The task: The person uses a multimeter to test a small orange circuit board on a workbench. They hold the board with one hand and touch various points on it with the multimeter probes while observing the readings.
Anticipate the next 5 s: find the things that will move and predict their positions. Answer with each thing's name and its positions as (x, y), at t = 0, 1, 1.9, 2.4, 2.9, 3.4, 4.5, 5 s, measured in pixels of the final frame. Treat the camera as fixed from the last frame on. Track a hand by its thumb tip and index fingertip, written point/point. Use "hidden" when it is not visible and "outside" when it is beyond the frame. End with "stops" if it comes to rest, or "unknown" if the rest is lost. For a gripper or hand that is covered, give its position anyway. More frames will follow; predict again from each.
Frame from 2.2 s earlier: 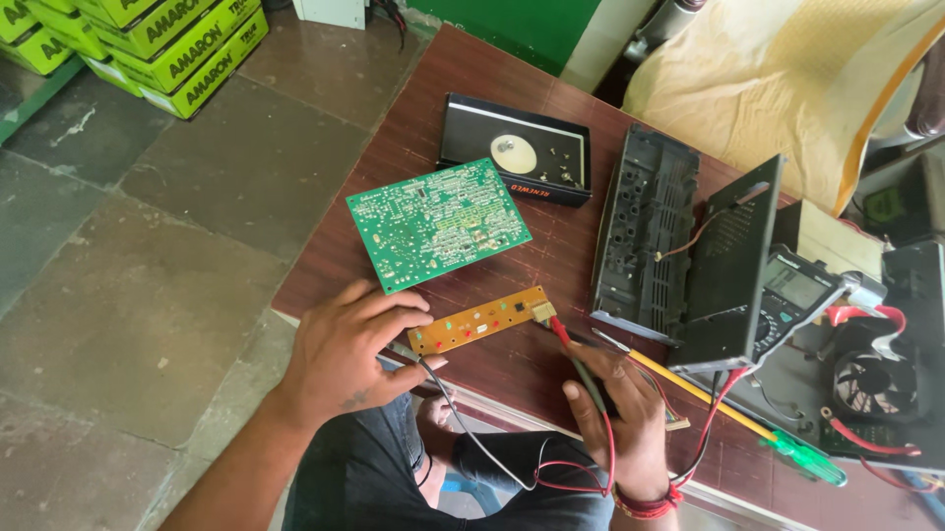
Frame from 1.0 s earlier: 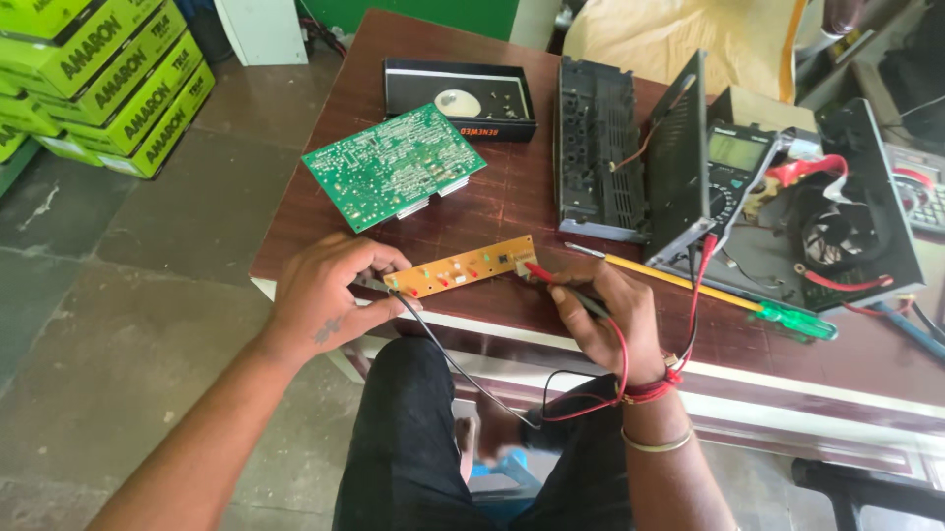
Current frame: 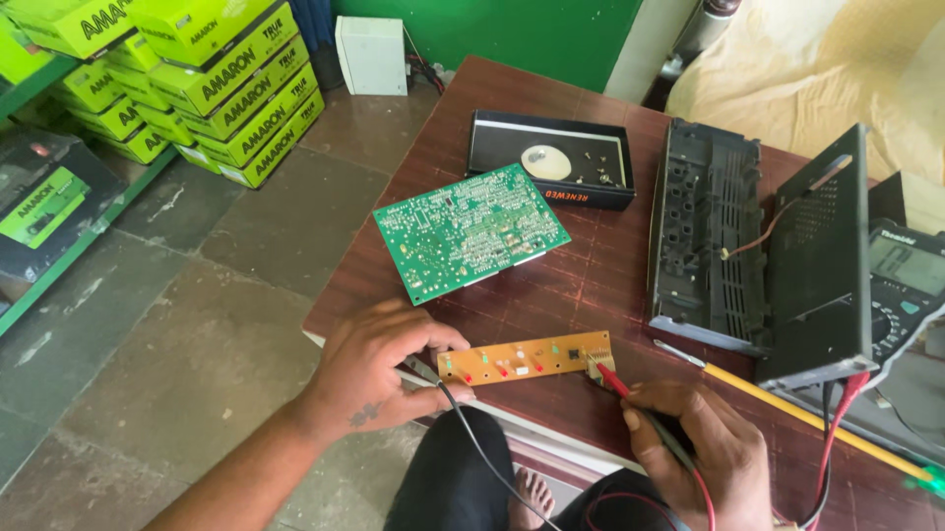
red multimeter probe: (645, 414) (642, 413) (636, 435) (518, 448) (545, 466) (648, 396) stops
left hand: (469, 398)/(457, 350) (434, 393)/(453, 350) stops
right hand: (630, 413)/(643, 398) (630, 414)/(644, 399) (621, 435)/(633, 423) (512, 454)/(521, 435) (539, 466)/(543, 453) (640, 403)/(646, 381) (638, 396)/(641, 378) (641, 405)/(646, 389)

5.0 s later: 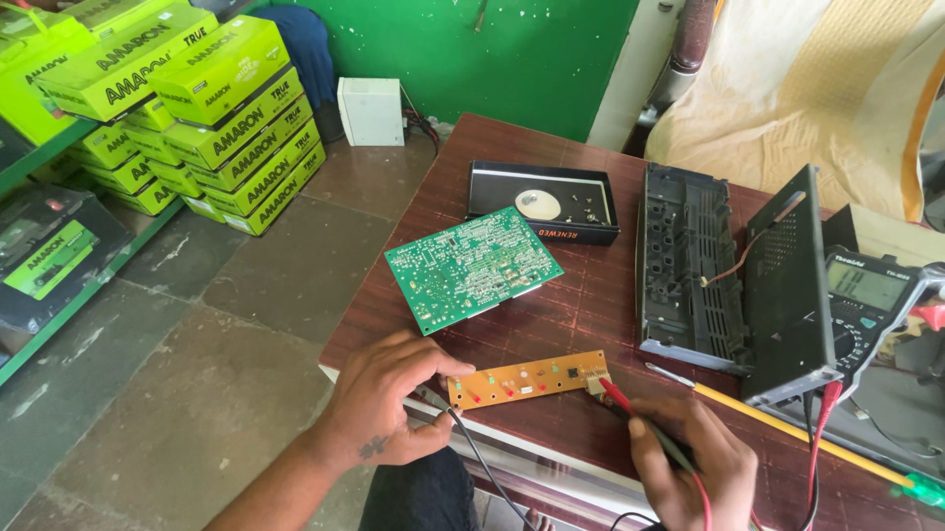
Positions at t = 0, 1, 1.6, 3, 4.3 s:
red multimeter probe: (647, 423) (659, 432) (658, 426) (683, 427) (676, 443)
black multimeter probe: (433, 398) (428, 400) (434, 398) (441, 424) (433, 431)
right hand: (639, 427)/(642, 410) (656, 428)/(658, 416) (653, 421)/(657, 405) (675, 423)/(685, 413) (666, 438)/(672, 425)

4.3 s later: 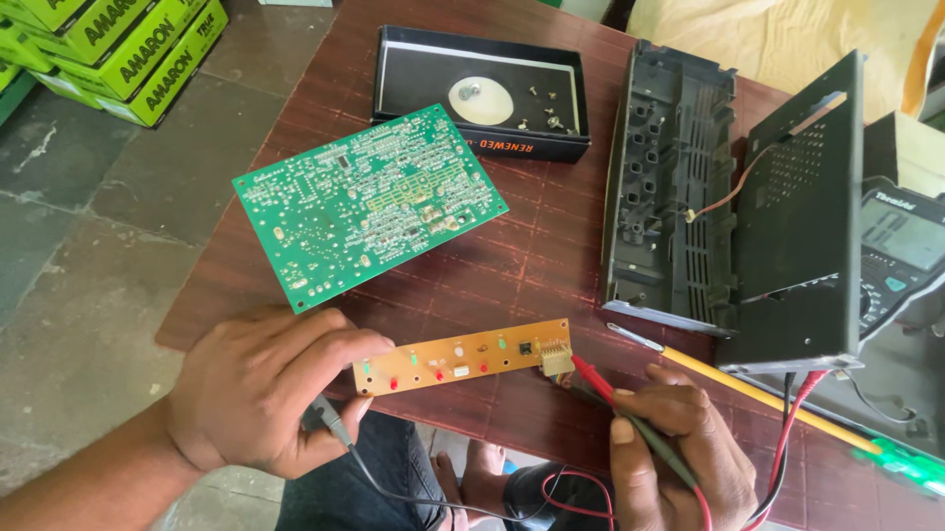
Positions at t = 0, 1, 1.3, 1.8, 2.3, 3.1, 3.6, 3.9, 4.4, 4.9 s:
red multimeter probe: (632, 419) (625, 407) (625, 412) (622, 407) (621, 412) (615, 413) (615, 413) (613, 404) (612, 407) (612, 416)
right hand: (621, 413)/(630, 396) (619, 402)/(627, 384) (613, 403)/(624, 385) (614, 397)/(624, 381) (611, 403)/(624, 390) (605, 405)/(613, 388) (608, 405)/(615, 387) (606, 394)/(617, 382) (604, 397)/(614, 382) (600, 409)/(610, 388)

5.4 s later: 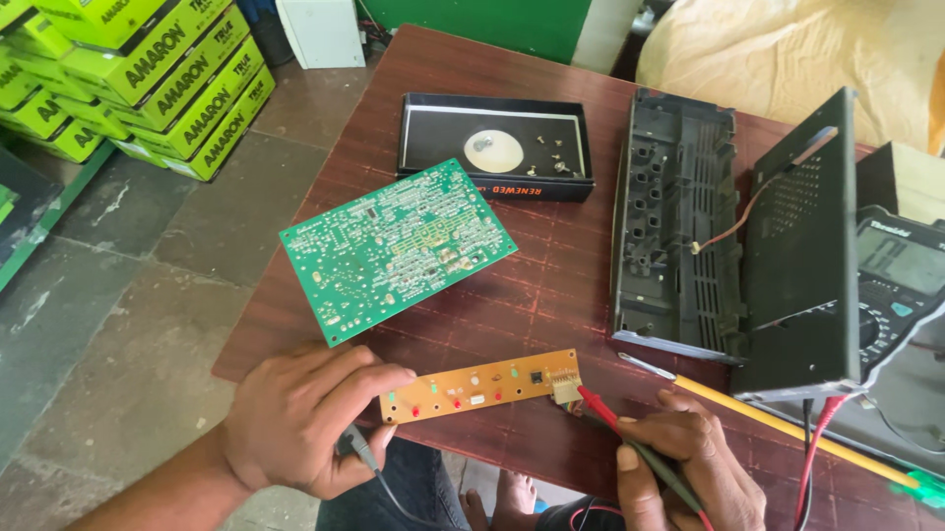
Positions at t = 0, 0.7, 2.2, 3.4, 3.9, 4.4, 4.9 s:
right hand: (627, 436)/(636, 417) (630, 434)/(639, 417) (625, 439)/(634, 424) (617, 440)/(624, 419) (614, 438)/(624, 420) (619, 439)/(622, 424) (615, 443)/(620, 428)

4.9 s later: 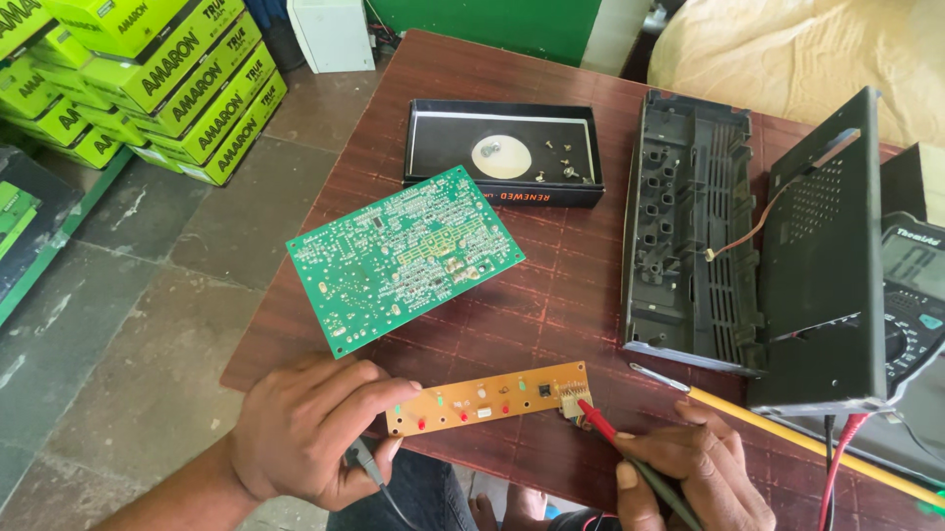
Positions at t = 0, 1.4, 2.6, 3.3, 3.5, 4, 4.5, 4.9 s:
red multimeter probe: (636, 462) (635, 458) (632, 455) (618, 456) (598, 477) (560, 512) (566, 527) (633, 522)
right hand: (628, 454)/(634, 438) (632, 452)/(636, 436) (634, 450)/(636, 434) (607, 462)/(610, 437) (587, 476)/(596, 457) (570, 513)/(581, 510) (620, 527)/(613, 510) (548, 472)/(545, 465)

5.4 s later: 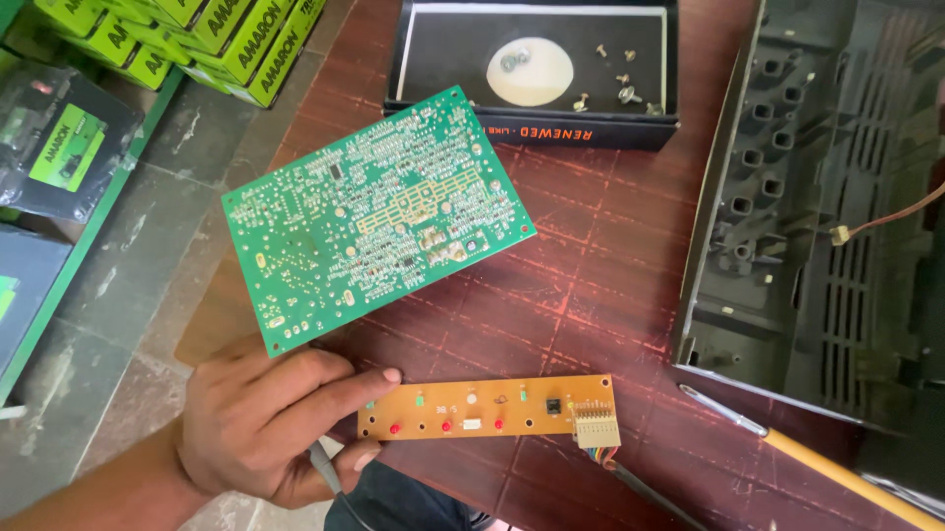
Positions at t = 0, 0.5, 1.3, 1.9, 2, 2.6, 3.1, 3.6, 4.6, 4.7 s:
red multimeter probe: hidden hidden outside outside outside outside (782, 489) (711, 491) (708, 502) (706, 499)
black multimeter probe: (323, 466) (333, 464) (334, 456) (337, 451) (339, 449) (352, 431) (359, 419) (358, 435) (331, 481) (329, 483)
left hand: (378, 442)/(387, 372) (380, 429)/(382, 378) (380, 420)/(378, 372) (386, 419)/(381, 368) (388, 418)/(383, 365) (406, 425)/(388, 366) (406, 413)/(382, 372) (392, 404)/(371, 366) (381, 426)/(380, 389) (384, 433)/(383, 388)
right hand: (537, 410)/(538, 407) (581, 456)/(581, 451) outside outside outside outside/(688, 502) (803, 525)/(768, 446) (709, 492)/(703, 447) (710, 503)/(701, 462) (704, 507)/(701, 459)

